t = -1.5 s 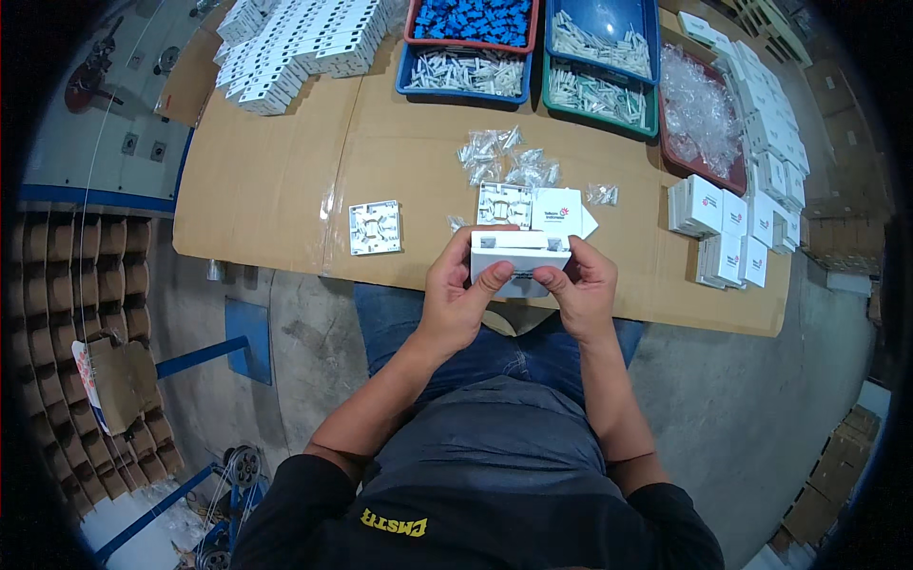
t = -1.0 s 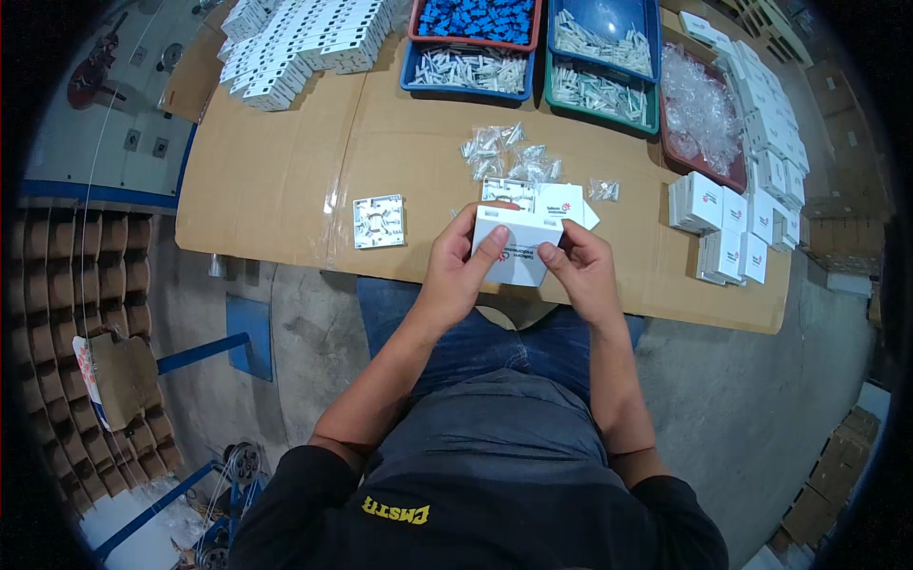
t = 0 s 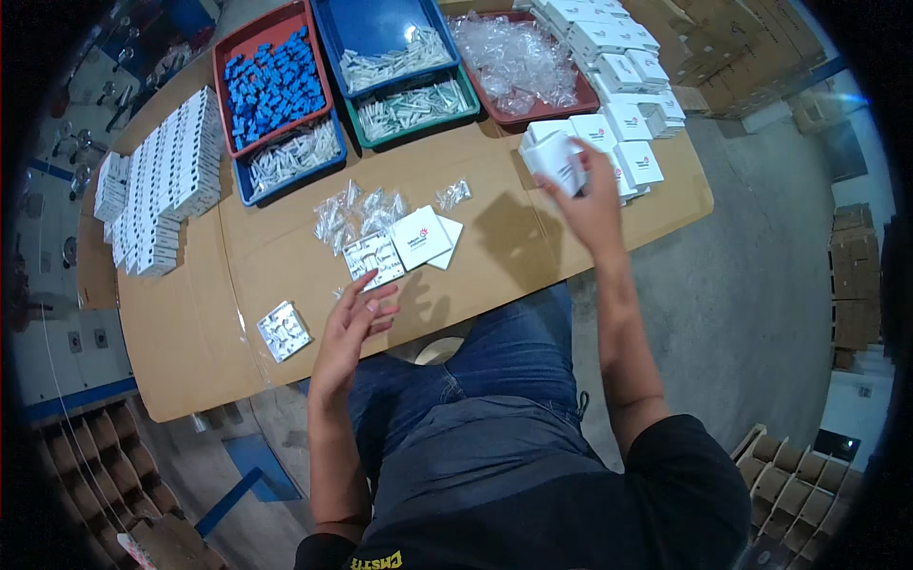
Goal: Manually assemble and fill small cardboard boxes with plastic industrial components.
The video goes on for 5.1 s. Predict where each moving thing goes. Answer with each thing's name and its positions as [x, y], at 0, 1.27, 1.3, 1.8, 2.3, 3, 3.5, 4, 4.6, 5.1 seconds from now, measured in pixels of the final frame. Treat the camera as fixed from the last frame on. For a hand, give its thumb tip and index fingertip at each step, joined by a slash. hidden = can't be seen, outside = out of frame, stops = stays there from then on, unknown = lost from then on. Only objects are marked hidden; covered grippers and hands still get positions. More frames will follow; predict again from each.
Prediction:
white plastic box with logo: [558, 164] [640, 161] stops
white plastic box base: [284, 331] [284, 331] [284, 331] [286, 330] [291, 323] [380, 296] [362, 298] [383, 305] [374, 319] [375, 321]
white square cover with logo: [419, 237] [419, 237] [419, 237] [419, 237] [436, 224] [442, 236] [422, 263] [400, 269] [389, 311] [384, 315]
left hand: [371, 300]/[376, 274] [400, 306]/[407, 288] [396, 306]/[402, 288] [311, 343]/[257, 316] [313, 338]/[277, 309] [397, 310]/[368, 257] [310, 288]/[357, 262] [331, 277]/[387, 257] [341, 276]/[387, 261] [330, 284]/[382, 262]
right hand: [531, 186]/[559, 146] [630, 172]/[646, 156] [629, 172]/[644, 156] [481, 221]/[475, 195] [444, 247]/[431, 207] [477, 195]/[414, 204] [454, 222]/[396, 222] [414, 299]/[387, 244] [391, 363]/[359, 297] [393, 374]/[356, 299]

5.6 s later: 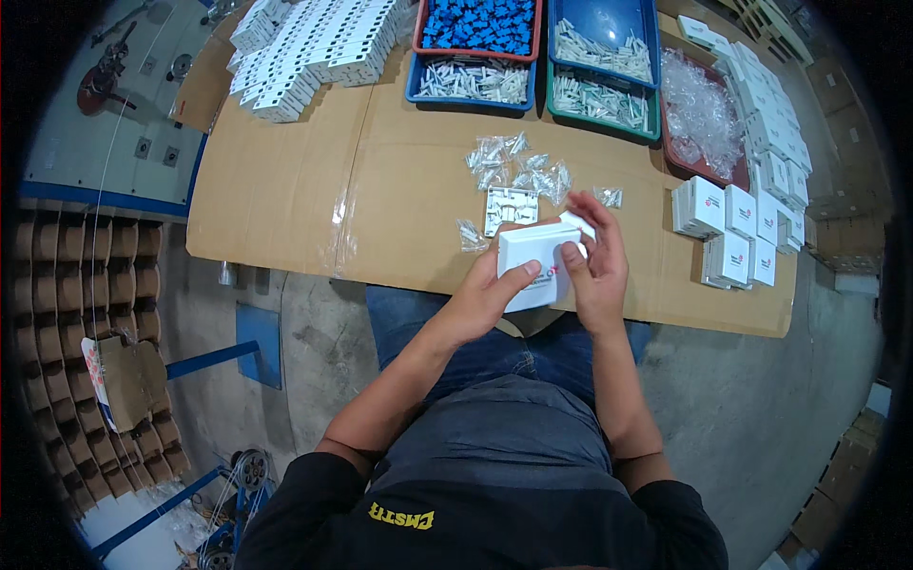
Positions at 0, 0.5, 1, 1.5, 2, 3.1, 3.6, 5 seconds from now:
white plastic box base: [532, 256] [544, 259] [522, 230] [538, 249] [542, 257] [544, 289] [737, 268] [738, 262]
white square cover with logo: [536, 268] [547, 271] [521, 223] [542, 238] [546, 247] [543, 285] [737, 265] [742, 262]
white plastic box base: [511, 209] [511, 209] [511, 209] [511, 209] [511, 209] [511, 209] [510, 215] [510, 239]
white square cover with logo: [576, 225] [576, 225] [576, 225] [576, 225] [576, 225] [576, 225] [576, 225] [624, 234]
left hand: [535, 261]/[545, 237] [544, 279]/[548, 243] [510, 224]/[517, 215] [529, 262]/[521, 213] [528, 271]/[527, 236] [526, 267]/[530, 232] [493, 227]/[488, 210] [491, 212]/[519, 191]
right hand: [555, 256]/[581, 202] [569, 253]/[569, 237] [559, 247]/[554, 225] [539, 271]/[549, 239] [545, 281]/[548, 244] [539, 326]/[546, 256] [710, 264]/[744, 272] [650, 230]/[607, 192]

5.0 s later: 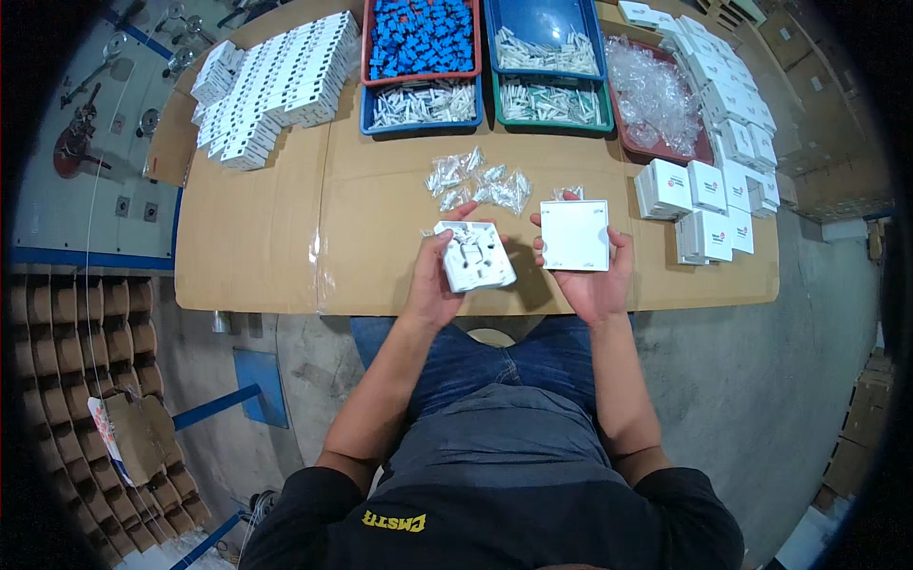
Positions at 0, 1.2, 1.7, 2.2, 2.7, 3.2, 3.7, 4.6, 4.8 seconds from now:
white plastic box base: [475, 255] [477, 248] [474, 251] [466, 264] [466, 260] [469, 262] [464, 267] stops
white square cover with logo: [575, 235] [493, 248] [489, 252] [489, 260] [480, 267] stops
left hand: [451, 232]/[478, 206] [450, 232]/[483, 201] [452, 254]/[482, 201] [439, 273]/[458, 204] [432, 262]/[460, 202] [439, 266]/[465, 203] [424, 266]/[463, 206] [419, 245]/[470, 202] [419, 238]/[475, 201]
right hand: [611, 224]/[563, 193] [472, 264]/[497, 211] [474, 277]/[494, 217] [474, 296]/[492, 224] [462, 304]/[479, 230] [466, 314]/[477, 238] [465, 312]/[475, 240] [469, 302]/[473, 234] [470, 303]/[473, 239]

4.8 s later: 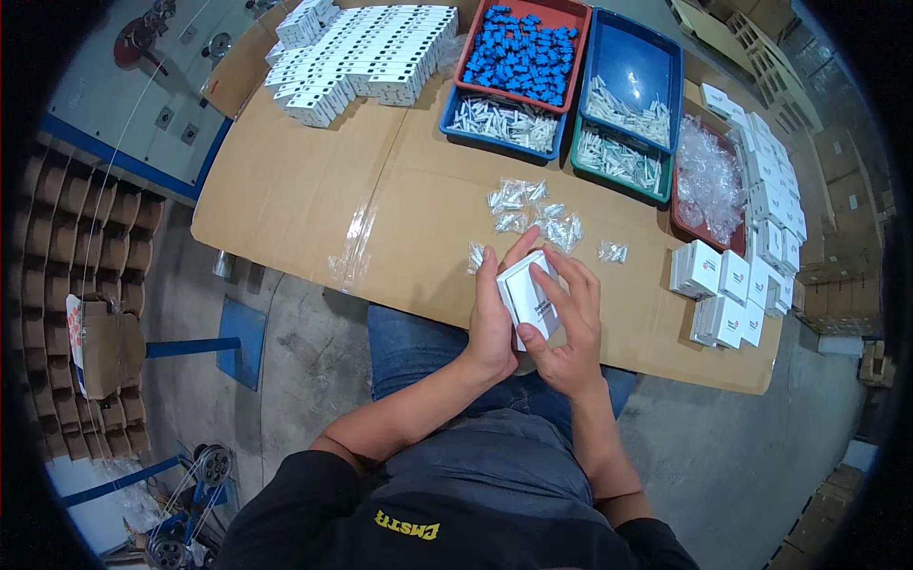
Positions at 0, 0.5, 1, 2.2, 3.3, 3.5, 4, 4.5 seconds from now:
white plastic box base: [519, 296] [524, 316] [532, 312] [534, 282] [551, 285] [556, 292] [636, 285] [727, 320]
white square cover with logo: [532, 296] [535, 315] [538, 304] [537, 277] [551, 292] [557, 300] [639, 281] [730, 319]
left hand: [485, 250]/[542, 232] [496, 249]/[555, 249] [507, 241]/[558, 268] [531, 269]/[540, 221] [532, 272]/[531, 266] [539, 272]/[536, 274] [552, 276]/[557, 261] [474, 253]/[470, 239]
right hand: [517, 325]/[538, 267] [522, 325]/[527, 282] [522, 353]/[535, 277] [552, 309]/[557, 268] [550, 317]/[549, 298] [550, 320]/[552, 296] [610, 312]/[642, 283] [693, 276]/[717, 274]

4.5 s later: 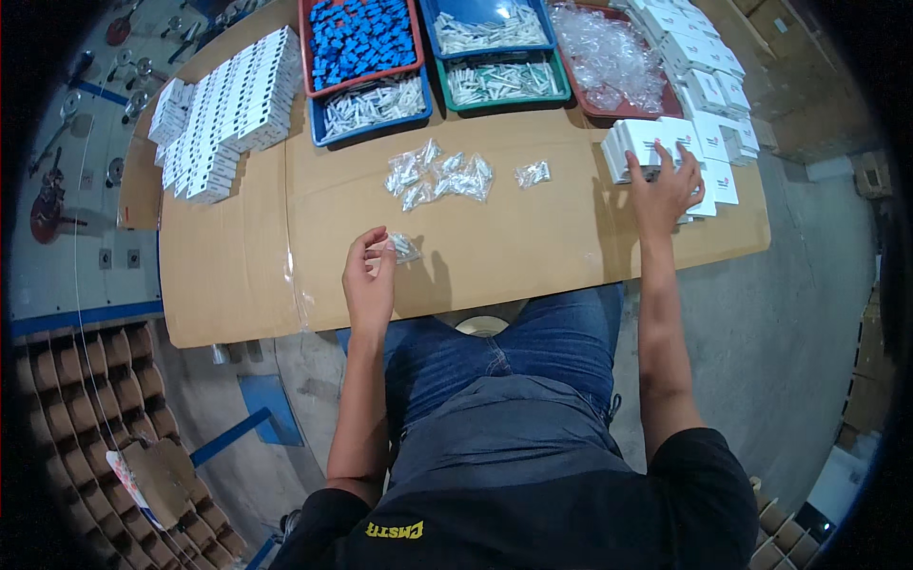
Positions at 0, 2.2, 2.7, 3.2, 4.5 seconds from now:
small clear bag of parts: [532, 174] [537, 199] [530, 164] [511, 79] [578, 66]
small clear bag of parts: [401, 248] [428, 246] [412, 254] [407, 244] [414, 255]
left hand: [391, 243]/[384, 231] [421, 238]/[433, 230] [413, 238]/[414, 241] [413, 235]/[418, 241] [401, 232]/[422, 232]
right hand: [632, 157]/[656, 144] [551, 189]/[536, 184] [539, 147]/[539, 152] [507, 80]/[508, 76] [566, 76]/[566, 66]

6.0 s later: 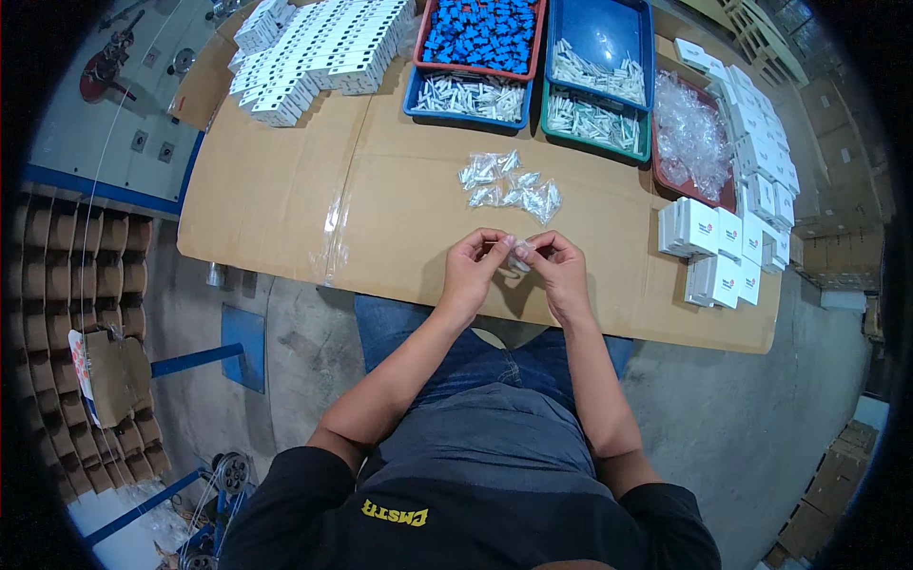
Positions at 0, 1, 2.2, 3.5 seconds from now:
small clear bag of parts: [516, 261] [523, 265] [517, 254] [609, 64]
left hand: [507, 240]/[508, 241] [512, 249]/[510, 248] [508, 256]/[504, 233] [474, 239]/[473, 232]
right hand: [521, 249]/[525, 246] [525, 242]/[525, 250] [531, 248]/[521, 244] [607, 62]/[606, 61]

